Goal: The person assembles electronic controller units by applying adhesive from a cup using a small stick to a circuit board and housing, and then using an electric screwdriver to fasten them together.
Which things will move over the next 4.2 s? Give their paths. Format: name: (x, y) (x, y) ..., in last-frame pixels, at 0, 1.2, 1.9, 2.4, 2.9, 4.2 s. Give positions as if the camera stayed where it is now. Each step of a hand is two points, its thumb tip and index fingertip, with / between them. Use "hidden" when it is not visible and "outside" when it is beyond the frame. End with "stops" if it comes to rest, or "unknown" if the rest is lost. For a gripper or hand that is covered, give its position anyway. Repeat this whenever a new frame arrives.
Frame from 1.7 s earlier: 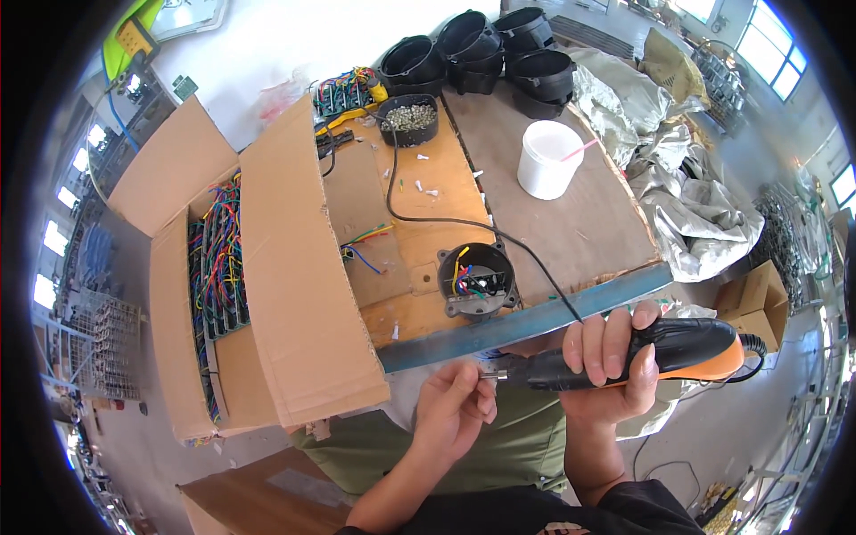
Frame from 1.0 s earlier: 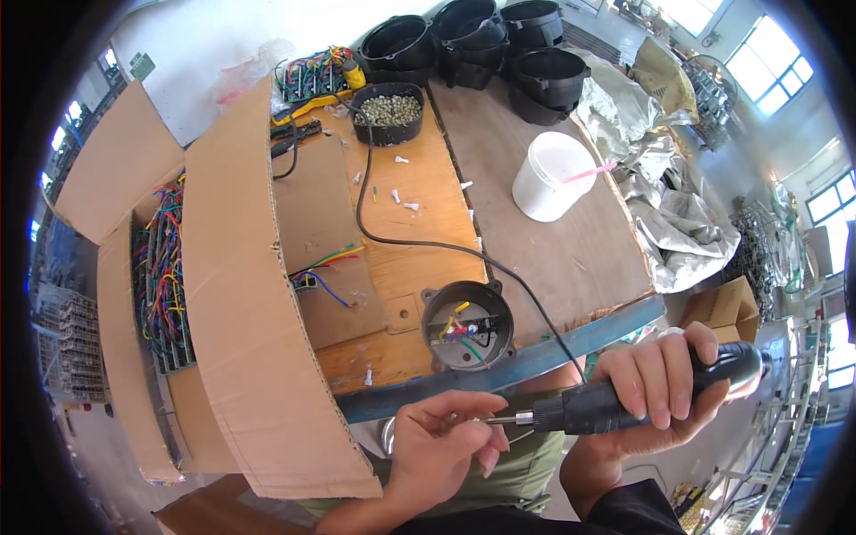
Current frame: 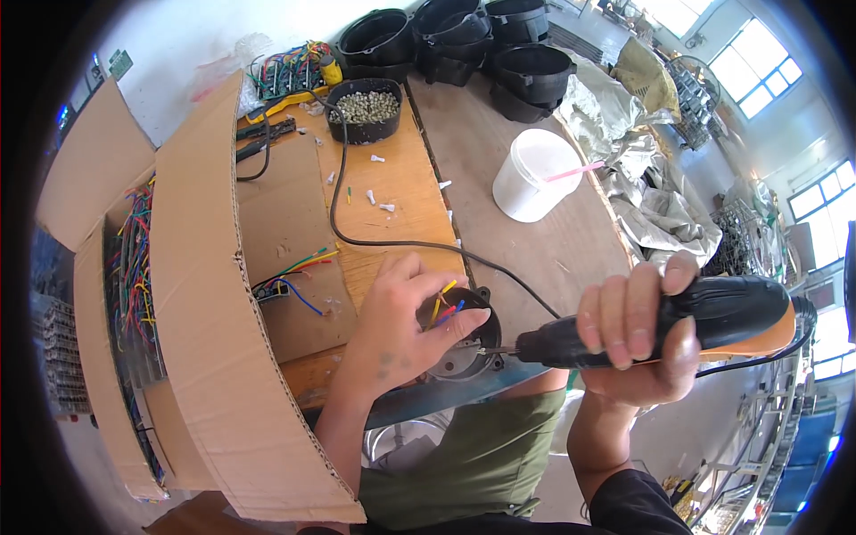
orange and black electric screwdriver: (675, 325) (599, 279) (580, 282) (578, 276) (573, 299) (639, 458)
round black housing with wires: (457, 334) (461, 344) (441, 347) (448, 348) (436, 346) (453, 329)
left hand: (481, 321)/(462, 282) (466, 310)/(444, 296) (429, 323)/(410, 320) (433, 313)/(403, 330) (430, 320)/(398, 335) (430, 427)/(447, 433)
right hand: (689, 337)/(673, 270) (472, 307)/(496, 274) (464, 311)/(483, 287) (470, 314)/(483, 282) (464, 337)/(470, 303) (648, 477)/(653, 421)

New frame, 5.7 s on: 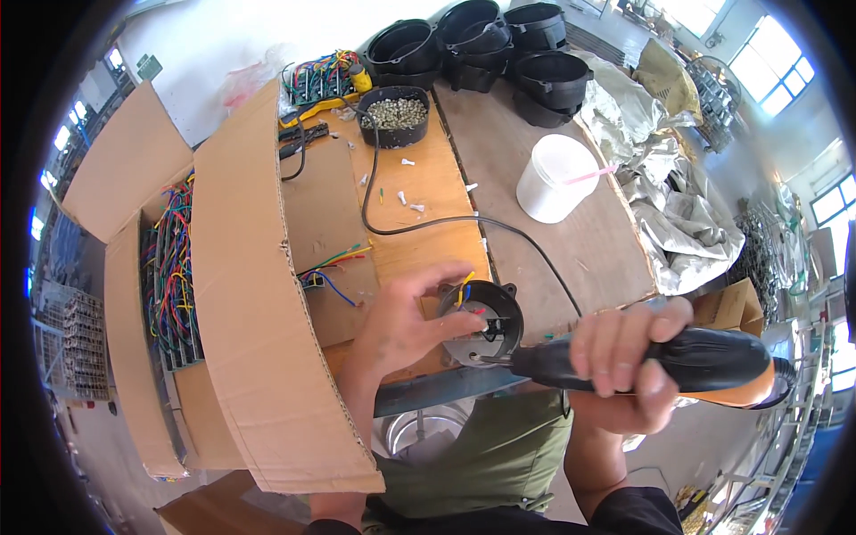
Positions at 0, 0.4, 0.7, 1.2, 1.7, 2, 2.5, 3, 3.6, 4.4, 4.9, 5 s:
orange and black electric screwdriver: (655, 364) (597, 360) (587, 365) (566, 314) (531, 296) (517, 316) (495, 293) (480, 286) (658, 504) (618, 516) (598, 507) (598, 505)
round black housing with wires: (480, 325) (479, 324) (480, 322) (456, 338) (435, 346) (427, 354) hidden hidden (484, 395) (455, 461) (443, 462) (442, 465)
left hand: (477, 320)/(463, 273) (478, 311)/(459, 317) (476, 313)/(456, 326) (478, 383)/(429, 280) (474, 360)/(438, 285) (476, 357)/(442, 288) (475, 358)/(441, 305) (471, 355)/(447, 303) (501, 436)/(449, 364) (477, 493)/(422, 434) (465, 494)/(407, 435) (466, 495)/(409, 438)
right hand: (668, 377)/(676, 323) (510, 365)/(538, 322) (491, 363)/(519, 325) (462, 322)/(480, 290) (434, 317)/(450, 290) (434, 325)/(446, 297) (424, 314)/(438, 305) (421, 318)/(434, 290) (558, 515)/(578, 487) (545, 515)/(576, 476) (541, 509)/(567, 468) (536, 507)/(561, 467)

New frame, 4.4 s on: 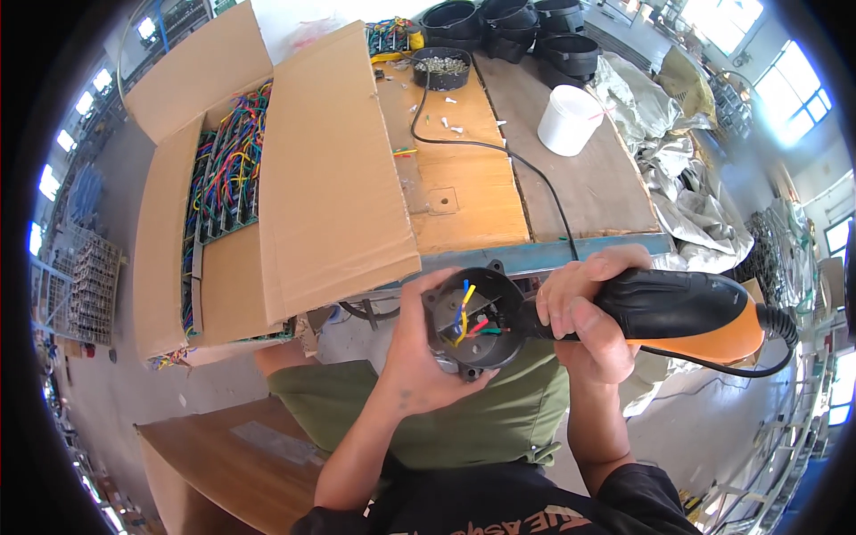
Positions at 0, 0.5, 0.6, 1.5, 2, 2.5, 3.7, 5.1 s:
orange and black electric screwdriver: (649, 310) (623, 299) (622, 297) (557, 424) (463, 346) hidden (621, 210) (610, 209)
round black housing with wires: (476, 318) (463, 321) (462, 324) (385, 408) (336, 461) (321, 476) hidden hidden
cardboard box flap: (328, 174) (328, 174) (328, 174) (328, 174) (328, 174) (328, 174) (328, 174) (367, 177)
left hand: (494, 363)/(451, 273) (482, 368)/(436, 275) (482, 369)/(438, 276) (410, 452)/(355, 371) (250, 518)/(255, 521) (324, 473)/(316, 478) (273, 221)/(264, 173) (301, 224)/(292, 188)
right hand: (576, 309)/(599, 261) (571, 303)/(590, 254) (565, 302)/(584, 255) (630, 440)/(628, 414) (547, 249)/(516, 227) (523, 188)/(546, 206) (638, 195)/(599, 200) (275, 97)/(305, 62)

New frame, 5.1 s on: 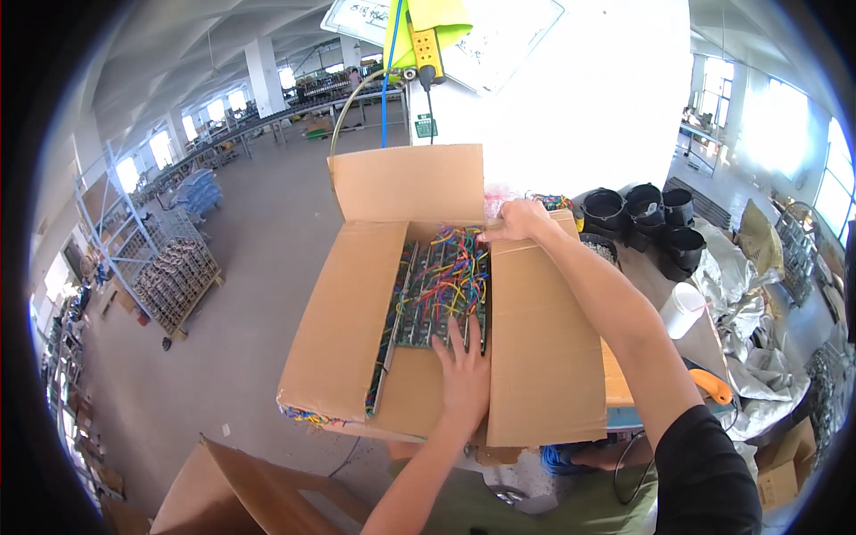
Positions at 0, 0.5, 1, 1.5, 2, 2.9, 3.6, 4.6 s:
cardboard box flap: (542, 334) (553, 367) (603, 490) outside (653, 465) (325, 455) hidden hidden
circuit board with metal bar and wires: hidden hidden (543, 329) (543, 329) (543, 329) (543, 329) (536, 327) (639, 386)
left hand: (491, 357)/(492, 327) (490, 350)/(491, 327) (479, 353)/(486, 336) (483, 350)/(476, 314) (548, 423)/(527, 357) (326, 480)/(325, 475) (595, 473)/(602, 453) (630, 417)/(627, 394)
right hand: (486, 243)/(506, 218) (524, 349)/(534, 344) outside unknown

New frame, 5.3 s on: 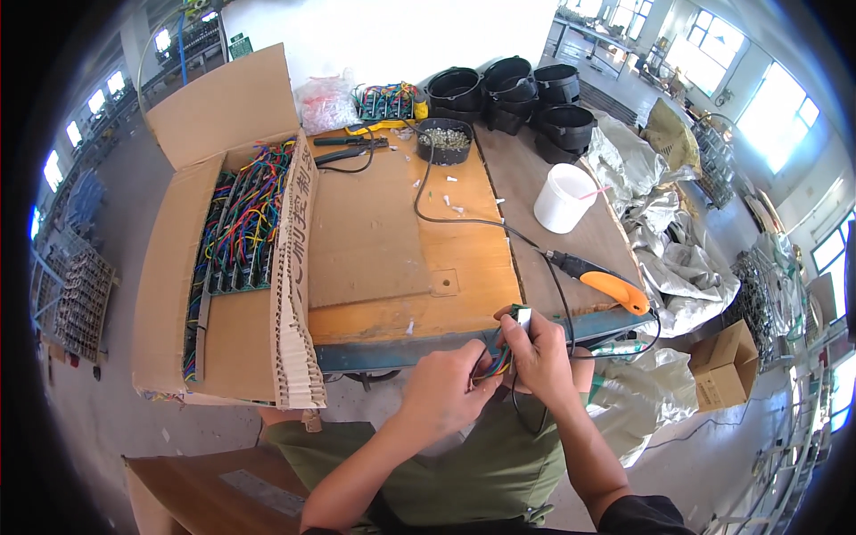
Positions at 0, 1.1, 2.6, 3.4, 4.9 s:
circuit board with metal bar and wires: (515, 322) (510, 347) (458, 308) (511, 228) (537, 216)
pink plastic spoon: (591, 194) (591, 194) (570, 185) (600, 180) (601, 190)
left hand: (500, 377)/(479, 369) (471, 366)/(462, 362) (490, 333)/(475, 285) (541, 258)/(517, 212) (554, 244)/(539, 205)
right hand: (508, 322)/(502, 321) (514, 327)/(491, 340) (570, 170)/(578, 177) (631, 187)/(625, 192) (626, 192)/(622, 200)

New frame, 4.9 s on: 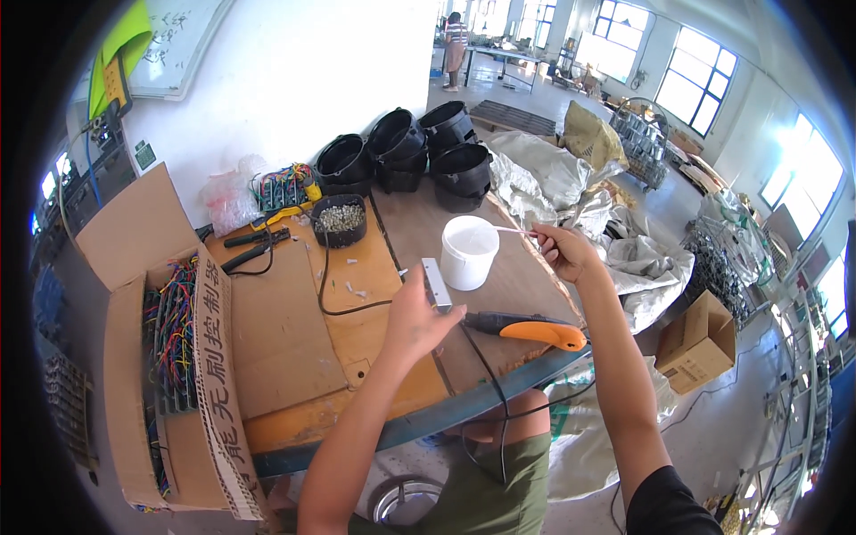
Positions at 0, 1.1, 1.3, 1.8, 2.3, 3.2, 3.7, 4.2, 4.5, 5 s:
circuit board with metal bar and wires: (435, 285) (409, 297) (409, 296) (421, 306) (415, 306) (422, 307) (430, 316) stops
pink plastic spoon: (508, 230) (477, 236) (500, 223) (465, 272) (475, 243) (457, 288) (457, 305) (461, 320) (466, 286) (466, 317)
left hand: (462, 307)/(437, 271) (435, 311)/(406, 277) (440, 310)/(409, 275) (453, 325)/(424, 288) (444, 323)/(414, 286) (456, 326)/(427, 289) (460, 338)/(437, 291) (457, 341)/(436, 291) stops
right hand: (535, 224)/(532, 234) (497, 219)/(500, 221) (533, 214)/(531, 216) (516, 270)/(513, 266) (485, 231)/(488, 233) (508, 281)/(503, 275) (500, 294)/(494, 289) (499, 312)/(493, 310) (501, 287)/(496, 283) (500, 311)/(496, 308)

